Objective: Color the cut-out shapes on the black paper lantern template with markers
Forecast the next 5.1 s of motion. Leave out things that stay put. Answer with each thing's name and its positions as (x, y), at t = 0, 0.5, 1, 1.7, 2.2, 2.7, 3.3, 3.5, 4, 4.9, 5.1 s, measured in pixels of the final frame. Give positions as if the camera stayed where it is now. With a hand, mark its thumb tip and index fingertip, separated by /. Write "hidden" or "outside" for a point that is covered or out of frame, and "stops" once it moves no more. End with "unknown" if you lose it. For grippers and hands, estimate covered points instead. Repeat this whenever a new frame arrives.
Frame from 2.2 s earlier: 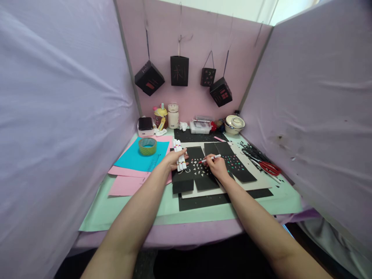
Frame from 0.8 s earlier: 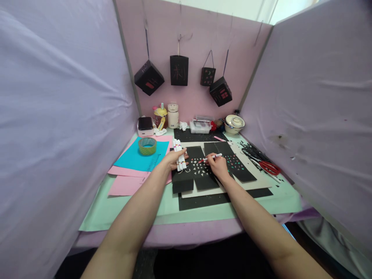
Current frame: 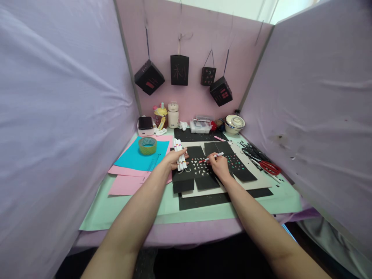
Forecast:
bunch of white markers: (180, 155) (180, 155) (180, 155) (180, 153) (187, 158) (190, 160) (190, 161) (191, 161) (190, 158) (196, 158) (196, 160)
left hand: (187, 148)/(186, 150) (188, 149)/(186, 150) (187, 149)/(186, 150) (186, 147)/(187, 149) (197, 159)/(192, 160) (200, 165)/(195, 163) (201, 167)/(196, 166) (201, 167)/(196, 166) (200, 159)/(197, 160) (206, 155)/(203, 157) (205, 156)/(203, 159)
right hand: (211, 155)/(207, 160) (210, 156)/(207, 160) (210, 155)/(206, 159) (214, 153)/(209, 157) (216, 149)/(214, 153) (212, 152)/(210, 156) (211, 154)/(209, 159) (211, 155)/(209, 159) (211, 152)/(209, 156) (214, 149)/(211, 154) (217, 147)/(212, 153)

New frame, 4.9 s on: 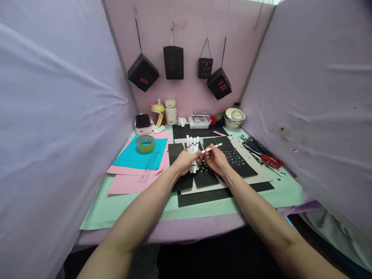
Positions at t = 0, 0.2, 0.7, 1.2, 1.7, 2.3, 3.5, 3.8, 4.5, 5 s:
bunch of white markers: (193, 154) (193, 157) (190, 157) (188, 155) (179, 152) (174, 150) (179, 140) (191, 150) (200, 157) (178, 153)
white marker with red tip: (210, 149) (211, 148) (200, 152) (192, 151) hidden hidden hidden hidden hidden hidden
white marker with green tip: hidden hidden hidden hidden (183, 147) (190, 135) (198, 142) (203, 143) (222, 140) (220, 143)
left hand: (203, 151)/(200, 153) (202, 152)/(200, 155) (197, 152)/(199, 152) (194, 148)/(196, 148) (183, 142)/(183, 142) (177, 139)/(176, 144) (186, 145)/(183, 144) (193, 153)/(189, 156) (207, 160)/(202, 166) (187, 145)/(185, 149)
right hand: (211, 144)/(208, 149) (214, 142)/(210, 148) (196, 148)/(196, 145) (195, 146)/(194, 144) (190, 153)/(194, 159) (202, 144)/(202, 149) (211, 140)/(212, 142) (208, 141)/(208, 145) (219, 134)/(220, 143) (214, 142)/(213, 144)

